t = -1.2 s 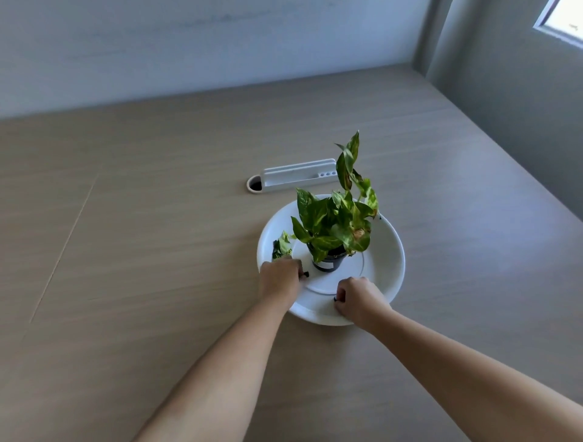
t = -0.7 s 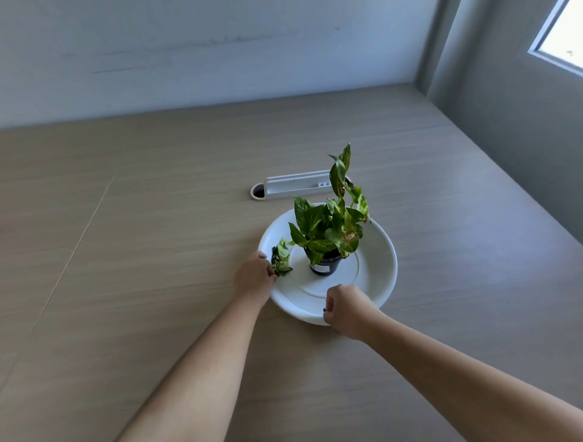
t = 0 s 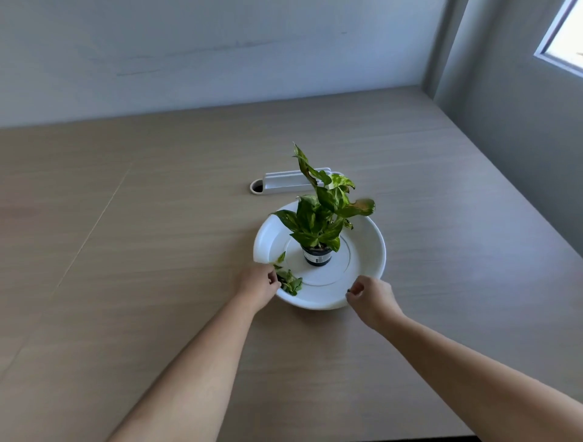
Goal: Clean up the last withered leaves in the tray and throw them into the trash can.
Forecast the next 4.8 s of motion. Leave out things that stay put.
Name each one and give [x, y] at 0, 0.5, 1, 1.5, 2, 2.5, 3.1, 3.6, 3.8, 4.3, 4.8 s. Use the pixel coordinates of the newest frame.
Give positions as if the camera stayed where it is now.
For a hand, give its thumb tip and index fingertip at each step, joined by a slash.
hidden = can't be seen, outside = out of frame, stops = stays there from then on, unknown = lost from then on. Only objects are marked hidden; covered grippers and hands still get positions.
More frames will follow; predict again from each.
bunch of withered leaves: [284, 276] [284, 276] [312, 297] [306, 286] [283, 280] [288, 282] [319, 295] [319, 293] [319, 291] [321, 290] [438, 304]
bunch of withered leaves: [293, 286] [293, 286] [323, 295] [322, 293] [319, 299] [334, 283] [353, 284] [352, 281] [351, 280] [351, 279] [482, 296]
left hand: [277, 281]/[276, 283] [299, 290]/[296, 291] [309, 301]/[304, 282] [298, 285]/[301, 284] [281, 282]/[284, 280] [285, 284]/[287, 283] [312, 294]/[325, 289] [311, 294]/[318, 296] [312, 294]/[322, 286] [315, 290]/[322, 291] [431, 306]/[443, 306]
right hand: [354, 293]/[353, 296] [344, 285]/[344, 284] [321, 300]/[317, 287] [332, 288]/[328, 289] [329, 298]/[305, 290] [341, 287]/[336, 283] [362, 284]/[354, 284] [360, 282]/[353, 281] [357, 283]/[351, 280] [357, 282]/[352, 279] [480, 298]/[476, 295]

